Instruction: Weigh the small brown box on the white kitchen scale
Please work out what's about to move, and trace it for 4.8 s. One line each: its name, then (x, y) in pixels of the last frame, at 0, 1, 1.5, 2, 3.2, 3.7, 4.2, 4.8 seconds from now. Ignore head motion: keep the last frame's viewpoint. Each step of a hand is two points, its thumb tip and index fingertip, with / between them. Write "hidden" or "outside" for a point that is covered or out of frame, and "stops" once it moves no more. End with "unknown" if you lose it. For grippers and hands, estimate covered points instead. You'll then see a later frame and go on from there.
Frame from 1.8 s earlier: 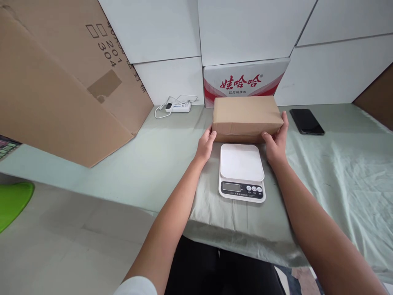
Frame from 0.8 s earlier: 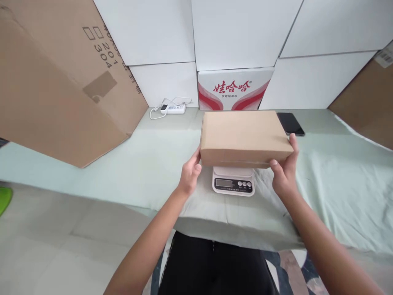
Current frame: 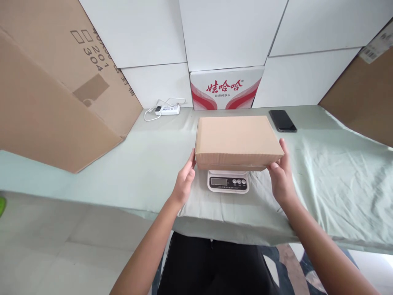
small brown cardboard box: (236, 143) (227, 120) (228, 120) (229, 120) (238, 141) (237, 141) (238, 141) (236, 106)
left hand: (192, 168)/(196, 149) (202, 126)/(205, 124) (180, 121)/(185, 117) (197, 125)/(204, 123) (196, 163)/(202, 146) (183, 160)/(189, 142) (191, 163)/(199, 147) (196, 125)/(201, 118)
right hand: (267, 163)/(277, 141) (248, 125)/(253, 112) unknown

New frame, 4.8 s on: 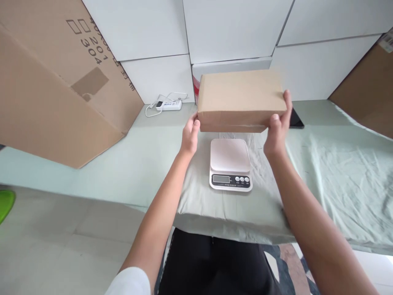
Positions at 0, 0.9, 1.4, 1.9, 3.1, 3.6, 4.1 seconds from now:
small brown cardboard box: (241, 100) (232, 116) (232, 116) (233, 116) (240, 137) (240, 137) (236, 104)
left hand: (197, 121)/(203, 113) (202, 123)/(205, 120) (187, 119)/(191, 115) (201, 121)/(209, 119) (183, 156)/(192, 138) (190, 157)/(203, 143) (198, 115)/(206, 109)
right hand: (271, 120)/(280, 93) (252, 125)/(262, 108) unknown

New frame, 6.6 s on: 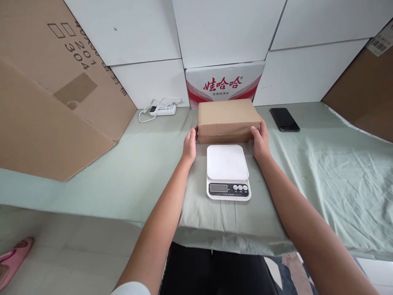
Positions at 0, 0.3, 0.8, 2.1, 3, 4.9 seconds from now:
small brown cardboard box: (228, 120) (230, 119) (241, 141) (238, 107) (227, 121) (237, 146)
left hand: (193, 125)/(202, 125) (196, 126)/(203, 123) (192, 169)/(200, 151) (195, 126)/(203, 121) (177, 122)/(182, 119) (183, 167)/(193, 151)
right hand: (250, 127)/(252, 114) (247, 128)/(256, 111) (267, 168)/(287, 138) (265, 124)/(276, 99) unknown

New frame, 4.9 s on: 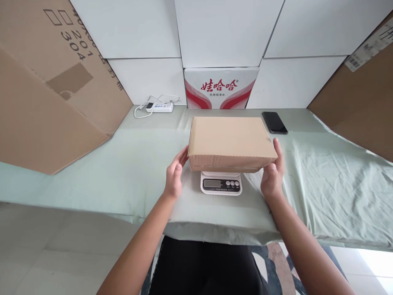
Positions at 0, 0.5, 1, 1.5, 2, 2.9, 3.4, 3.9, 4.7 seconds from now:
small brown cardboard box: (230, 144) (229, 106) (220, 120) (221, 121) (221, 122) (230, 144) (230, 144) (232, 118) (221, 121)
left hand: (179, 161)/(189, 147) (183, 121)/(194, 117) (189, 123)/(197, 124) (175, 120)/(180, 118) (189, 124)/(197, 124) (185, 171)/(193, 153) (178, 165)/(188, 148) (179, 137)/(191, 124) (191, 124)/(196, 127)
right hand: (266, 166)/(274, 139) (260, 123)/(267, 99) (242, 126)/(248, 111) (256, 125)/(266, 113) (242, 129)/(248, 114) (262, 168)/(275, 142) (272, 167)/(279, 142) (269, 141)/(282, 111) (242, 127)/(250, 110)

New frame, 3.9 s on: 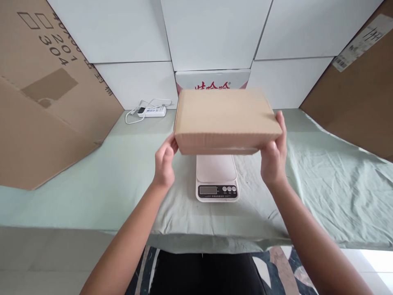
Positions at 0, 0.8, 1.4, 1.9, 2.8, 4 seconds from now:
small brown cardboard box: (225, 121) (215, 124) (216, 124) (216, 124) (216, 124) (227, 149)
left hand: (170, 145)/(183, 130) (184, 129)/(190, 131) (187, 129)/(191, 129) (180, 128)/(184, 126) (184, 129)/(191, 126) (180, 173)/(188, 152)
right hand: (264, 145)/(275, 113) (237, 130)/(244, 112) (237, 129)/(239, 115) (240, 128)/(247, 114) (242, 129)/(243, 117) (255, 168)/(268, 143)

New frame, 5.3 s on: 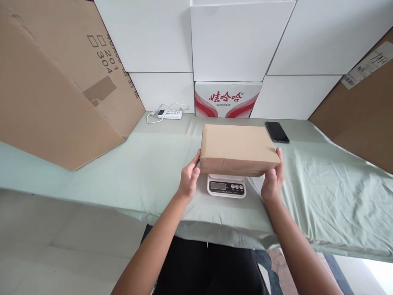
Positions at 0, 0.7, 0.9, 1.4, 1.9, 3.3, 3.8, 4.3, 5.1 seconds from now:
small brown cardboard box: (238, 150) (244, 113) (232, 123) (228, 128) (229, 129) (232, 127) (234, 125) (237, 119) (239, 148)
left hand: (199, 166)/(204, 151) (199, 134)/(205, 122) (202, 129)/(205, 123) (202, 130)/(207, 128) (201, 129)/(204, 127) (201, 129)/(202, 124) unknown

